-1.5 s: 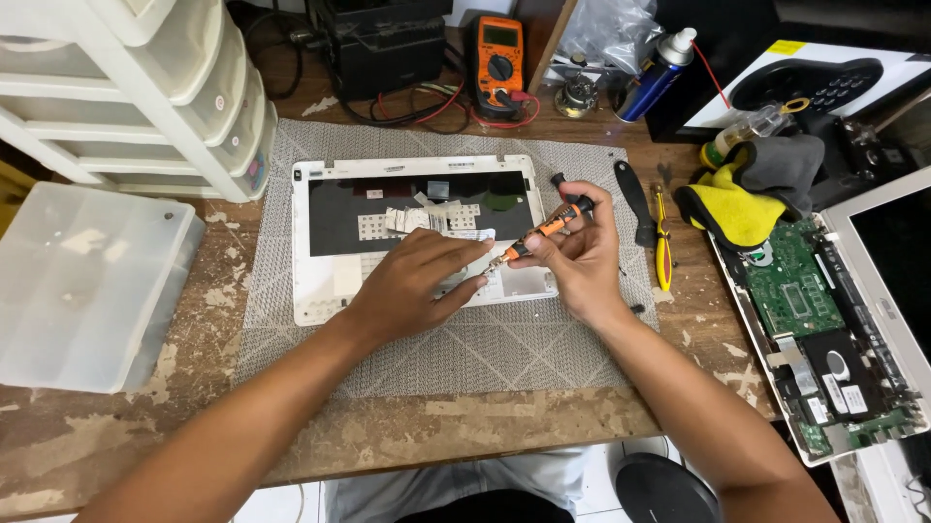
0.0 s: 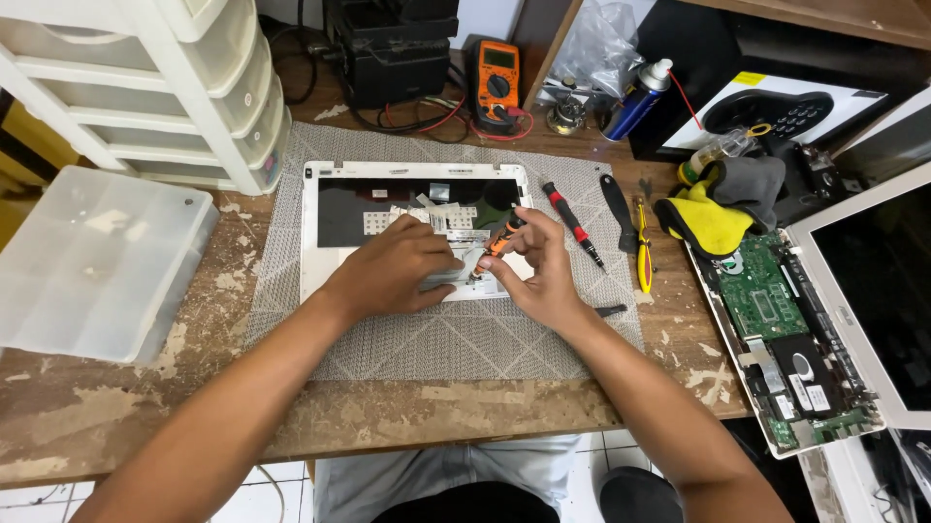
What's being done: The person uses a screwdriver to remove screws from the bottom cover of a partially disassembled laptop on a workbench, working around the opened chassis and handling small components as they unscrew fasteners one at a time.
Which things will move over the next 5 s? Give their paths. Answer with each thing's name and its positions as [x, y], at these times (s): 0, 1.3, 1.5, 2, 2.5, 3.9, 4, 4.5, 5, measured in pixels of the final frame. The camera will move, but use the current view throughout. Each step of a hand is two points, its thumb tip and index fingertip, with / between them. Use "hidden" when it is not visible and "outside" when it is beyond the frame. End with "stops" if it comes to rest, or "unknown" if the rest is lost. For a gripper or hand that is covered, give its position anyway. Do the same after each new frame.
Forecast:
left hand: [453, 291]/[457, 274] [439, 257]/[442, 253] [439, 260]/[441, 257] [448, 275]/[448, 266] [453, 275]/[450, 265] [446, 275]/[445, 266] [445, 274]/[445, 266] [448, 287]/[447, 269] [445, 285]/[449, 268]
right hand: [497, 260]/[529, 212] [478, 265]/[516, 224] [475, 264]/[516, 226] [472, 269]/[502, 229] [484, 274]/[497, 233] [482, 276]/[503, 221] [483, 275]/[509, 226] [485, 271]/[509, 227] [486, 269]/[505, 217]

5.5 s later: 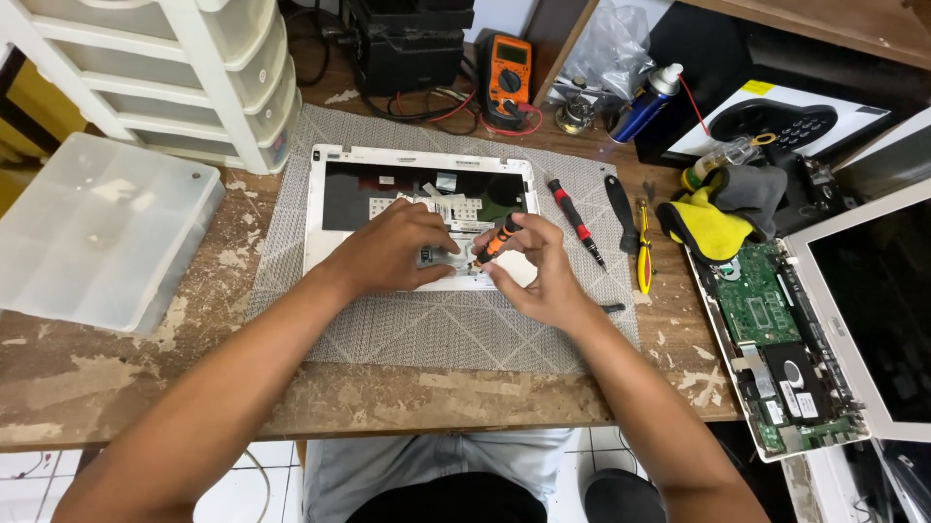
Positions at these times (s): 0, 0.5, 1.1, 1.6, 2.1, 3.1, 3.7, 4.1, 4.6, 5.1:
left hand: [448, 274]/[453, 258] [448, 274]/[451, 259] [443, 254]/[450, 257] [418, 233]/[427, 257] [417, 239]/[420, 264] [421, 242]/[422, 260] [449, 269]/[448, 263] [454, 277]/[450, 270] [452, 265]/[449, 266] [454, 263]/[450, 265]

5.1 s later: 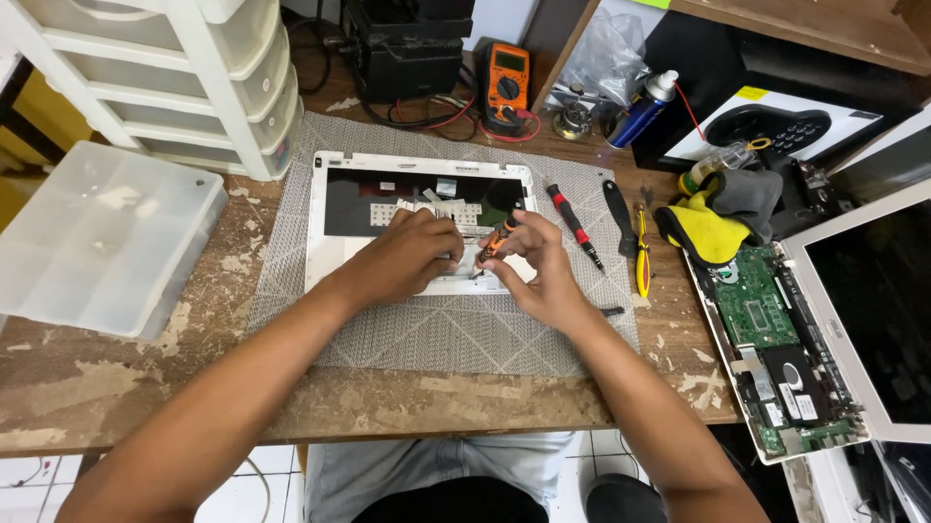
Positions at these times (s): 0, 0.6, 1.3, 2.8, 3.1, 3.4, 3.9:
right hand: [492, 262]/[516, 213] [492, 263]/[511, 212] [499, 265]/[516, 218] [492, 262]/[514, 213] [489, 267]/[517, 220] [484, 267]/[514, 213] [507, 254]/[534, 205]

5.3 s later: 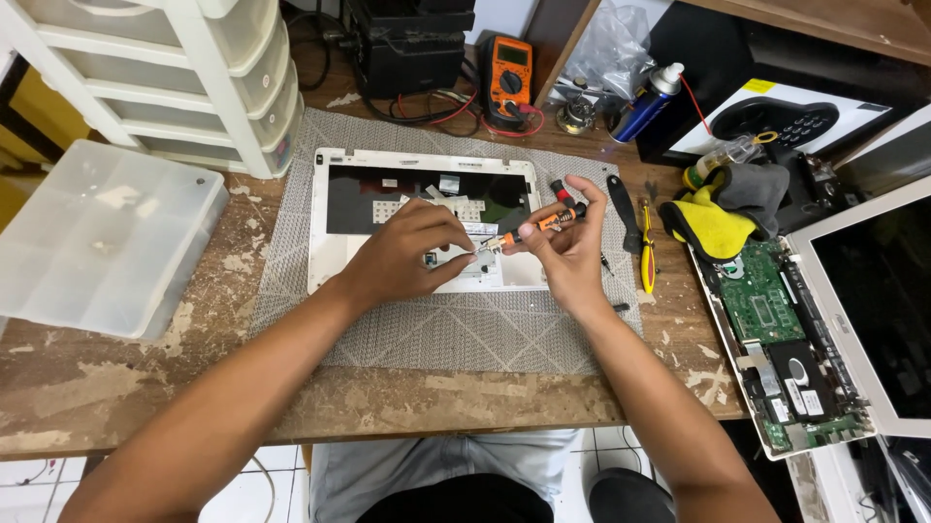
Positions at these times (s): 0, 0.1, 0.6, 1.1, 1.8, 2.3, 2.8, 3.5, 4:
right hand: [529, 230]/[574, 181] [526, 231]/[571, 182] [527, 231]/[568, 180] [530, 228]/[567, 181] [532, 227]/[575, 179] [515, 241]/[554, 186] stops

